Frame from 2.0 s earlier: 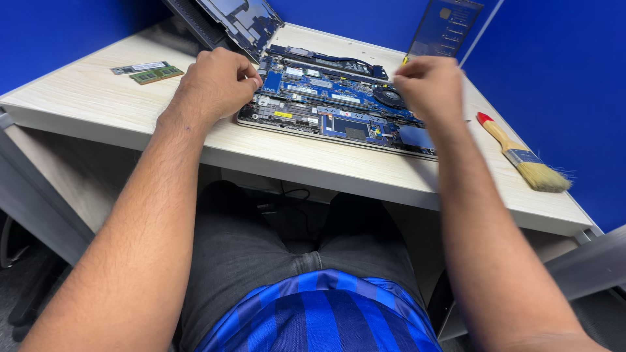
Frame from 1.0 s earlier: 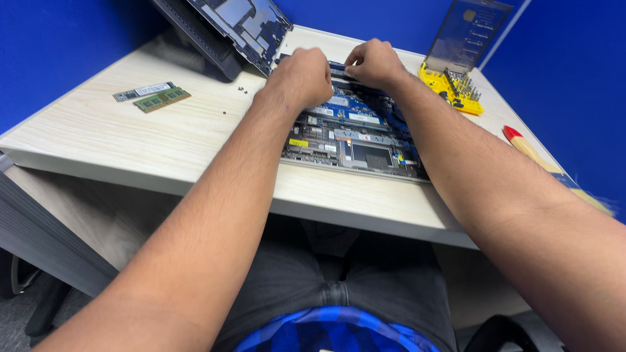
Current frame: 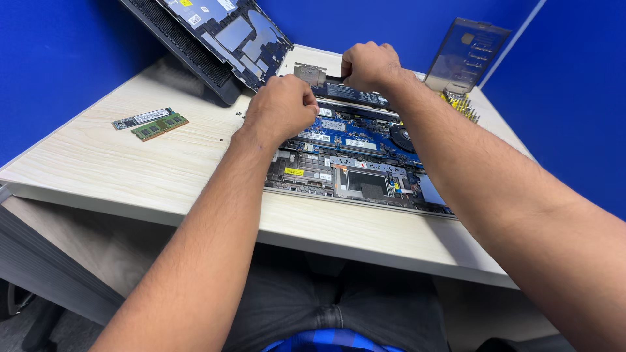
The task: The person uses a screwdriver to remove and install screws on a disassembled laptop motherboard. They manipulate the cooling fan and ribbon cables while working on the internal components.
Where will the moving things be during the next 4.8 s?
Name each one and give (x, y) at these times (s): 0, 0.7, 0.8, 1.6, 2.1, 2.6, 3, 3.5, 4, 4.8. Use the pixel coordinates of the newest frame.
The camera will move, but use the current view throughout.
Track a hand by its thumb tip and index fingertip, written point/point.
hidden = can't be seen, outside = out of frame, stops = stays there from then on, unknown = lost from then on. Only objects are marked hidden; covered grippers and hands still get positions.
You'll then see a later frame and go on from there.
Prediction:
black heatsink with heat pipe: (340, 79) (369, 108) (376, 109) (380, 124) (384, 128) (382, 139) (380, 140) (379, 140) (380, 143) (378, 148)
left hand: (313, 110)/(312, 112) (314, 131)/(319, 91) (319, 135)/(321, 93) (338, 139)/(336, 104) (336, 132)/(333, 104) (338, 132)/(335, 105) (337, 133)/(334, 107) (338, 133)/(334, 109) (336, 135)/(332, 110) (309, 90)/(309, 74)
right hand: (351, 84)/(347, 77) (379, 107)/(382, 106) (385, 106)/(388, 105) (387, 125)/(388, 121) (380, 133)/(391, 122) (385, 139)/(390, 131) (389, 140)/(390, 131) (390, 141)/(388, 131) (391, 144)/(386, 133) (444, 123)/(448, 114)

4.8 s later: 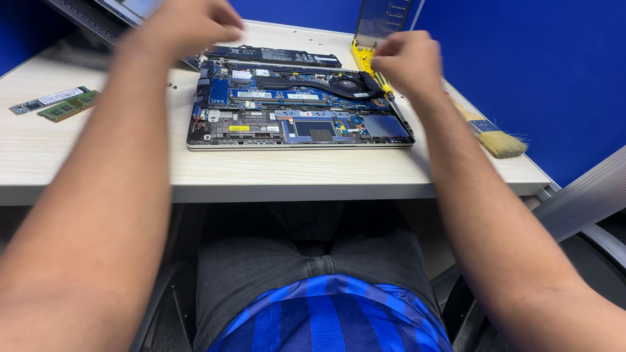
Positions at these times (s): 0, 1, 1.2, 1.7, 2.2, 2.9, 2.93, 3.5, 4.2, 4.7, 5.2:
yellow and black screwdriver: (388, 92) (388, 92) (388, 92) (380, 86) (403, 68) (375, 84) (375, 88) (396, 112) (396, 111) (399, 110) (402, 114)
left hand: (240, 41)/(238, 26) (145, 105)/(148, 103) (170, 86)/(167, 88) (185, 63)/(184, 72) (140, 79)/(144, 82) (243, 78)/(246, 77) (252, 81)/(254, 80) (305, 95)/(308, 92) (318, 99)/(322, 96) stops
right hand: (376, 63)/(378, 54) (414, 104)/(419, 105) (406, 95)/(414, 99) (381, 87)/(386, 90) (409, 58)/(403, 63) (389, 69)/(381, 68) (389, 72)/(381, 71) (417, 88)/(408, 86) (428, 93)/(424, 94) (429, 91)/(424, 95) (430, 87)/(423, 93)

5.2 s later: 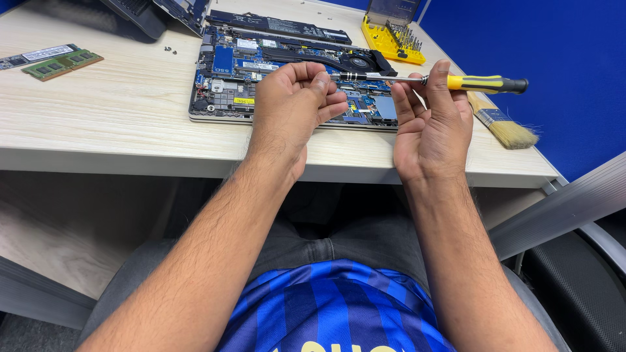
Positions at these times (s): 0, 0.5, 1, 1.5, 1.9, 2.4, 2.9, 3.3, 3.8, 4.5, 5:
yellow and black screwdriver: (430, 81) (432, 80) (430, 81) (429, 82) (429, 82) (430, 80) (429, 77) (357, 2) outside stops
tiny dark screw: (330, 75) (327, 73) (325, 69) (322, 71) (323, 70) (324, 67) (323, 60) hidden hidden hidden hidden
left hand: (324, 73)/(330, 73) (322, 72)/(328, 72) (320, 72)/(325, 70) (317, 76)/(321, 67) (319, 71)/(322, 67) (316, 65)/(323, 66) (302, 65)/(303, 56) (305, 30)/(304, 28) (314, 44)/(311, 38) stops
right hand: (446, 64)/(436, 73) (451, 62)/(428, 74) (446, 65)/(428, 76) (447, 65)/(428, 78) (446, 65)/(426, 78) (448, 64)/(426, 77) (451, 61)/(427, 74) outside outside stops

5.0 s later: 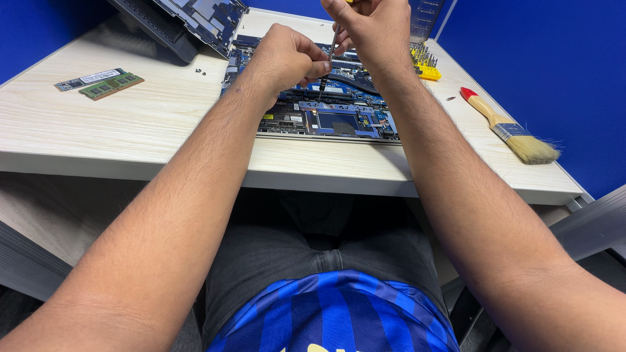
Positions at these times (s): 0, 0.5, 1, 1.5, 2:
right hand: (329, 2)/(336, 12) (327, 1)/(335, 14) (330, 2)/(337, 19) (326, 2)/(334, 11) (328, 39)/(324, 29)

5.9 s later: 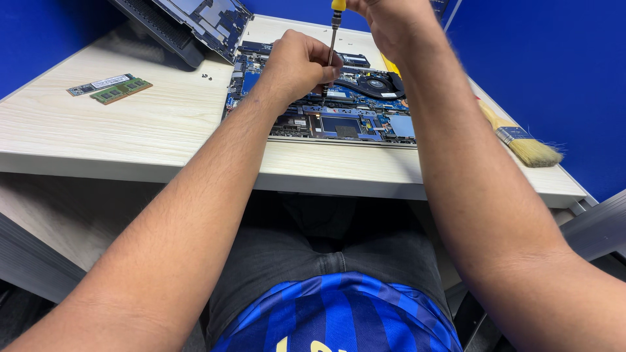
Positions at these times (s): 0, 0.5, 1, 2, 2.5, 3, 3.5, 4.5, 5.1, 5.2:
yellow and black screwdriver: (336, 20) (335, 17) (334, 18) (373, 21) (349, 54) (358, 65) (358, 66) (360, 70) stops
left hand: (336, 71)/(338, 65) (334, 70)/(339, 66) (332, 69)/(340, 66) (289, 50)/(291, 38) (286, 88)/(284, 65) (281, 84)/(286, 66) (278, 84)/(280, 70) (275, 86)/(280, 72) stops

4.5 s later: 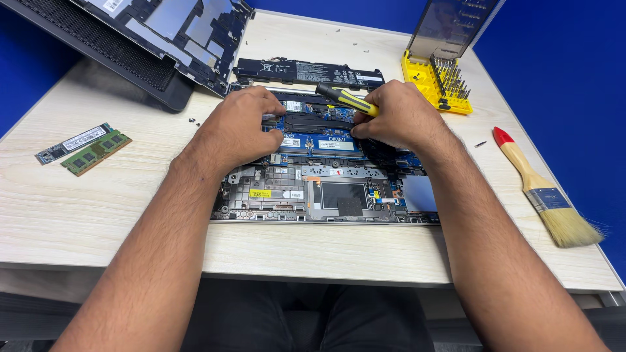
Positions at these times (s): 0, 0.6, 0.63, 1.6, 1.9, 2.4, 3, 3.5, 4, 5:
yellow and black screwdriver: (377, 111) (376, 114) (376, 114) (376, 116) (375, 117) (375, 117) (376, 116) (375, 116) (383, 41) (368, 45)
left hand: (272, 137)/(278, 114) (277, 132)/(280, 119) (277, 132)/(280, 118) (276, 133)/(274, 112) (277, 131)/(275, 113) (278, 127)/(279, 112) (281, 128)/(285, 116) (282, 128)/(286, 116) (302, 130)/(300, 121) (304, 132)/(301, 120)
right hand: (356, 135)/(363, 121) (357, 137)/(365, 124) (356, 137)/(365, 124) (356, 136)/(366, 126) (355, 136)/(366, 124) (353, 137)/(365, 126) (356, 138)/(362, 125) (353, 136)/(359, 121) (375, 22)/(369, 25) (370, 19)/(373, 20)

